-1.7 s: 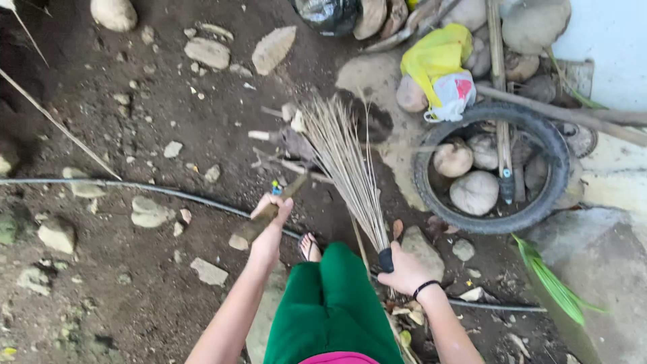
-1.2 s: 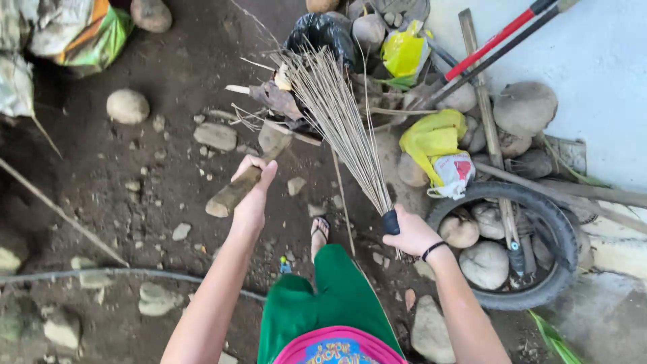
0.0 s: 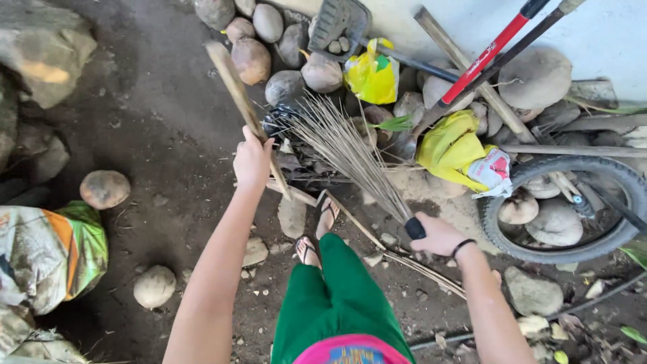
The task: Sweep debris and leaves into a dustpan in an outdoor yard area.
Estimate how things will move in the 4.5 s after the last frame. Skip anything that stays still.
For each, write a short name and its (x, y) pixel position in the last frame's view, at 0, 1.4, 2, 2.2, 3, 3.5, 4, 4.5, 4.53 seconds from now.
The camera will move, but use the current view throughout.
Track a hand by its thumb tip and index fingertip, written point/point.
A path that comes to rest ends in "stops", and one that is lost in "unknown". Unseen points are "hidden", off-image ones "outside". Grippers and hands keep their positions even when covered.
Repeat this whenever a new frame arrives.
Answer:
stick broom with black binding: (362, 167) (343, 170) (335, 175) (336, 175) (378, 207) (397, 183) (413, 186) (374, 130) (370, 129)
metal dustpan with long wooden handle: (281, 182) (279, 159) (260, 157) (262, 161) (230, 156) (226, 157) (222, 147) (205, 98) (203, 97)
bunch of dry leaves and twigs: (298, 152) (307, 141) (306, 142) (309, 144) (306, 145) (294, 138) stops
left hand: (271, 140)/(250, 133) (288, 105)/(277, 98) (274, 114)/(265, 101) (272, 122)/(262, 106) (282, 127)/(275, 111) (264, 121)/(258, 101) (261, 125)/(258, 106) (247, 108)/(243, 92) (243, 107)/(239, 91)
right hand: (414, 246)/(417, 226) (389, 253)/(393, 231) (368, 249)/(372, 236) (362, 254)/(371, 238) (409, 307)/(423, 290) (382, 284)/(393, 271) (371, 263)/(379, 252) (345, 207)/(350, 202) (344, 205)/(349, 199)

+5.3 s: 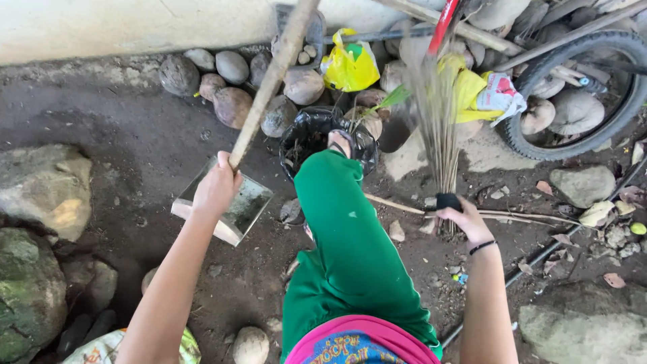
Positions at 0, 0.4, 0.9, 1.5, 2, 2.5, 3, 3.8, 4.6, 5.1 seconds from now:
stick broom with black binding: (440, 136) (406, 117) (295, 155) (270, 233) (262, 245) (248, 246) (216, 238) (217, 199) (238, 174) (245, 167)
metal dustpan with long wooden handle: (233, 207) (258, 205) (265, 223) (304, 217) (291, 219) (286, 282) (251, 283) (240, 242) (245, 206) (266, 199)
long dry palm frond: (470, 213) (470, 213) (470, 213) (436, 202) (443, 201) (435, 154) (365, 141) (375, 125) (406, 127) (408, 111)
left hand: (240, 173)/(228, 162) (261, 173)/(253, 149) (337, 210)/(356, 177) (306, 227)/(301, 205) (293, 236)/(282, 216) (286, 220)/(271, 200) (271, 211)/(258, 189) (266, 186)/(255, 165) (280, 171)/(272, 152) (283, 162)/(273, 143)
right hand: (440, 214)/(436, 205) (413, 200)/(413, 182) (362, 233)/(351, 218) (381, 212)/(383, 195) (387, 186)/(392, 188) (423, 91)/(422, 94) (438, 17)/(426, 22) (360, 117)/(359, 121) (400, 117)/(396, 126) (387, 105)/(377, 109)

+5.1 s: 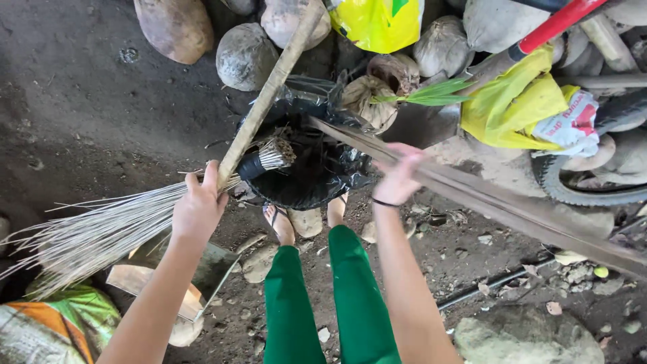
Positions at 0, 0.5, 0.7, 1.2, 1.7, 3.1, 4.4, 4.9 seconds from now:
stick broom with black binding: (152, 207) (160, 219) (144, 233) (127, 289) (176, 239) (254, 319) (176, 356) (208, 348)
metal dustpan with long wooden handle: (182, 273) (180, 284) (170, 296) (124, 336) (166, 287) (150, 340) outside outside
long dry palm frond: (455, 184) (426, 116) (406, 131) stops
left hand: (226, 195)/(212, 161) (232, 204)/(218, 171) (225, 214)/(211, 183) (208, 298)/(204, 272) (150, 350)/(154, 335) outside outside outside
right hand: (421, 154)/(402, 146) (382, 117)/(390, 114) (365, 175)/(371, 171) (227, 289)/(221, 287) (243, 293)/(242, 257) outside/(289, 362) outside outside

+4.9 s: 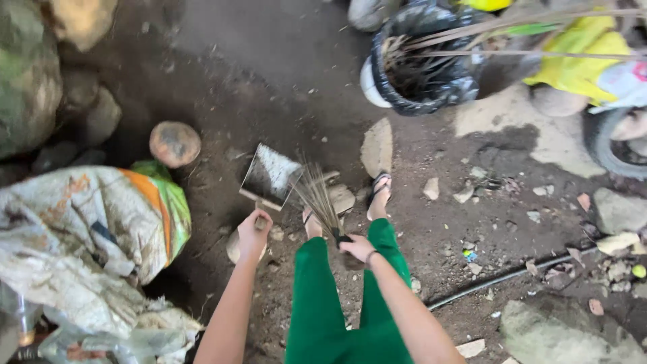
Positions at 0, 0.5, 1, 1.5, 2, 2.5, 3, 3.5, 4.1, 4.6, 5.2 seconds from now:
stick broom with black binding: (321, 207) (495, 269) outside outside outside outside outside outside outside outside outside
metal dustpan with long wooden handle: (270, 182) (362, 207) (528, 253) outside outside outside outside outside outside outside outside
pale yellow leaf: (618, 242) (618, 242) (618, 242) (618, 242) (618, 242) (618, 242) (618, 242) (618, 242) (618, 244) (643, 196) (643, 196)
left hand: (269, 220)/(266, 217) (316, 246)/(310, 245) (487, 250)/(484, 247) (634, 279)/(638, 278) outside outside outside outside outside outside outside
right hand: (340, 248)/(340, 246) (500, 357)/(492, 334) outside outside outside outside outside outside outside outside outside

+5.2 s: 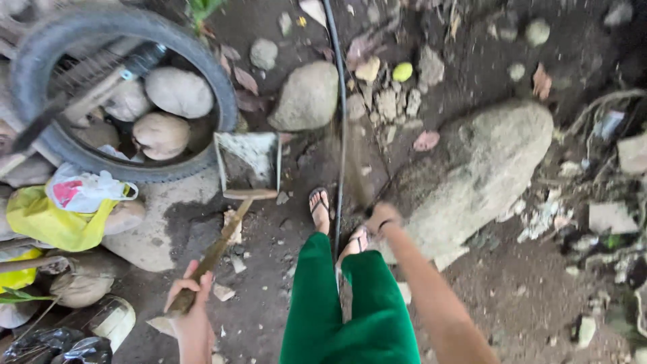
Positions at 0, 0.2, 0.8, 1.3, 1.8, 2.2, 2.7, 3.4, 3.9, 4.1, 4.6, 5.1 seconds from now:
stick broom with black binding: (356, 172) (371, 179) (374, 66) (383, 22) outside outside outside outside outside outside outside outside
metal dustpan with long wooden handle: (249, 170) (258, 169) (286, 113) (283, 66) (302, 50) (315, 25) outside outside outside outside outside outside
pale yellow leaf: (313, 11) (313, 11) (313, 11) (313, 11) (313, 11) (313, 11) outside (385, 13) stops
left hand: (206, 277)/(200, 287) (212, 272)/(205, 283) (260, 213)/(253, 219) (275, 178)/(270, 186) (289, 151)/(283, 155) (298, 130)/(294, 137) (305, 93)/(299, 97) (298, 42)/(292, 45) (289, 15)/(282, 18) (288, 9)/(282, 12) (284, 11)/(277, 14) (279, 11)/(273, 16)
right hand: (368, 219)/(380, 211) (386, 224)/(395, 217) (379, 133)/(392, 129) (375, 93)/(373, 95) (368, 89)/(372, 85) (360, 50)/(365, 50) (375, 20)/(371, 25) outside (384, 11)/(389, 23) (374, 7)/(376, 18) outside/(413, 15) outside

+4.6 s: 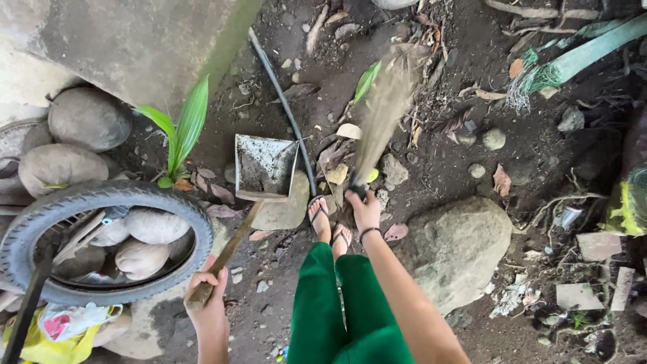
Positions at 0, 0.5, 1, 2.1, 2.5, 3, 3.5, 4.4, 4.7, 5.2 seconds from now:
stick broom with black binding: (379, 126) (366, 111) (338, 129) (384, 72) (367, 27) (420, 83) (400, 82) (437, 156) (391, 186) (389, 199)
metal dustpan with long wooden handle: (265, 173) (263, 180) (264, 168) (298, 103) (305, 88) (335, 81) (357, 71) (329, 56) (342, 54) (358, 80)
pale yellow leaf: (349, 131) (349, 131) (349, 131) (349, 131) (349, 131) (349, 131) (349, 131) (445, 102) (409, 103) (409, 103)
green leaf: (367, 81) (367, 81) (369, 76) (461, 98) stops
long thin twig: hidden hidden hidden outside outside outside (413, 15) stops
left hand: (222, 273)/(215, 284) (218, 272)/(211, 284) (220, 262)/(213, 274) (254, 200)/(247, 208) (268, 183)/(263, 190) (284, 168)/(277, 175) (293, 147)/(285, 152) (235, 102)/(226, 102) (246, 95)/(236, 95) (261, 134)/(250, 135)
right hand: (349, 194)/(356, 195) (347, 185)/(357, 182) (308, 185)/(311, 184) (359, 125)/(355, 128) (354, 64)/(350, 71) (448, 133)/(440, 138) (419, 141)/(412, 144) (422, 214)/(417, 212) (394, 216)/(390, 217) (397, 226)/(390, 229)

